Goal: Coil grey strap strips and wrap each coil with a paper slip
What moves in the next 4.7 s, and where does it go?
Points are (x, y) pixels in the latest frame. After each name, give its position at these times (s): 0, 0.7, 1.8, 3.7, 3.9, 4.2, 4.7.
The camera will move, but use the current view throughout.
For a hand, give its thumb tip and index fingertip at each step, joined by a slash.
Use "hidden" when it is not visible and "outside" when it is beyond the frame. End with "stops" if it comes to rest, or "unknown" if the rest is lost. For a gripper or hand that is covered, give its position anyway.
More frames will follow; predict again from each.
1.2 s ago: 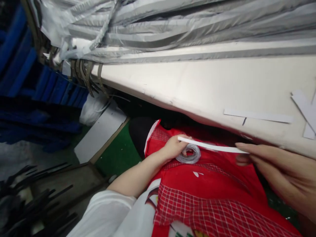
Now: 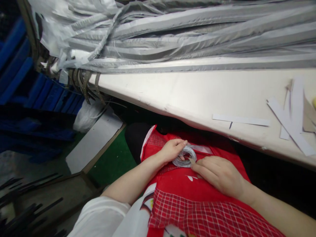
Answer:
coiled grey strap: (185, 157) (189, 161) (191, 159) hidden (212, 147) (203, 139) (190, 134)
white paper slip: (191, 159) (193, 155) (194, 153) hidden (207, 148) (198, 143) (187, 138)
small piece of clear tape: hidden hidden hidden outside outside (216, 148) (190, 141)
left hand: (190, 141)/(189, 149) (194, 151)/(194, 154) (195, 155)/(189, 148) unknown
right hand: (199, 169)/(194, 168) (194, 146)/(193, 148) (193, 153)/(193, 153) outside outside (226, 150)/(219, 154) (192, 142)/(192, 150)

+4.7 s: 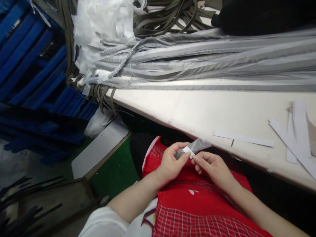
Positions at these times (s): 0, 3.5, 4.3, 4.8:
grey strap in translucent sleeve: (217, 88) (198, 91) (177, 151) (171, 148)
left hand: (191, 154)/(189, 146) (191, 96)/(185, 93) (154, 149)/(155, 147) (153, 135)/(161, 135)

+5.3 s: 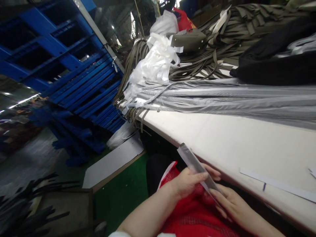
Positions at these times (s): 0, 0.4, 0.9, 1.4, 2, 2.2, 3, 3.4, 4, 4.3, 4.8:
grey strap in translucent sleeve: (198, 169) (202, 184) (202, 196) (189, 175) (193, 172) (183, 185) (134, 140) (155, 144) (181, 190) (178, 169) (182, 177)
left hand: (203, 170)/(208, 170) (188, 155)/(189, 162) (193, 187)/(181, 188) (184, 184)/(194, 186) (188, 175)/(183, 191) (181, 170)/(182, 193) (109, 137)/(107, 149) (153, 151)/(160, 146) (179, 172)/(177, 204) (168, 152)/(179, 168) (181, 170)/(173, 191)
right hand: (210, 189)/(213, 205) (215, 195)/(215, 207) (218, 219)/(217, 210) (202, 184)/(195, 179) (198, 174)/(195, 163) (191, 183)/(181, 166) (190, 174)/(187, 176) (189, 216)/(192, 230) (194, 187)/(182, 169) (184, 189)/(182, 197) (194, 180)/(189, 165)

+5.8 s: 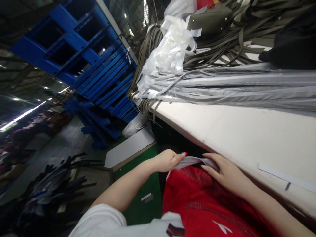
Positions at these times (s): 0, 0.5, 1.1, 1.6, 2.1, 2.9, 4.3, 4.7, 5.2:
grey strap in translucent sleeve: (188, 161) (167, 152) (187, 159) (184, 176) (210, 173) (224, 200) (219, 201) (216, 201) (221, 204)
white paper slip: (289, 178) (289, 178) (289, 178) (289, 178) (289, 178) (289, 178) (229, 197) (215, 182) (222, 175)
left hand: (186, 156)/(173, 171) (161, 134)/(162, 154) (198, 176)/(190, 168) (188, 161)/(181, 181) (197, 153)/(209, 167) (228, 185)/(235, 192) (223, 182)/(228, 192) (223, 184)/(227, 195) (229, 192)/(227, 200)
right hand: (204, 165)/(203, 158) (198, 166)/(195, 152) (203, 178)/(205, 182) (206, 175)/(204, 175) (211, 177)/(207, 177) (225, 202)/(226, 201) (249, 220)/(260, 233) (226, 199)/(227, 201) (227, 184)/(230, 194)

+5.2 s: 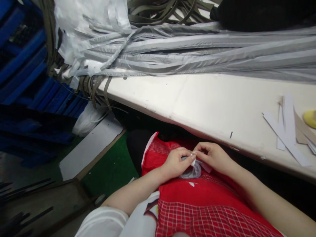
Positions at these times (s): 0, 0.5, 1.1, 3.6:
grey strap in translucent sleeve: (191, 169) (192, 167) (193, 166) (229, 157)
white paper slip: (194, 161) (192, 156) (195, 159) (243, 160)
left hand: (196, 156)/(195, 162) (192, 157)/(192, 163) (197, 162)/(190, 155) (236, 161)/(226, 156)
right hand: (194, 151)/(196, 157) (191, 153)/(192, 159) (193, 157)/(194, 161) outside

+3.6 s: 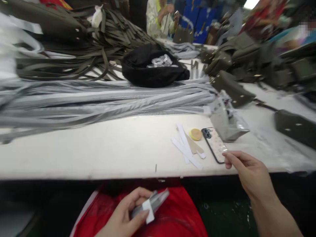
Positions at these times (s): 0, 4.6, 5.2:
grey strap in translucent sleeve: hidden outside (87, 218)
left hand: (151, 210)/(153, 200) outside/(112, 205) (83, 208)/(100, 206)
right hand: (223, 155)/(222, 157) (87, 219)/(89, 231) (108, 220)/(119, 227)

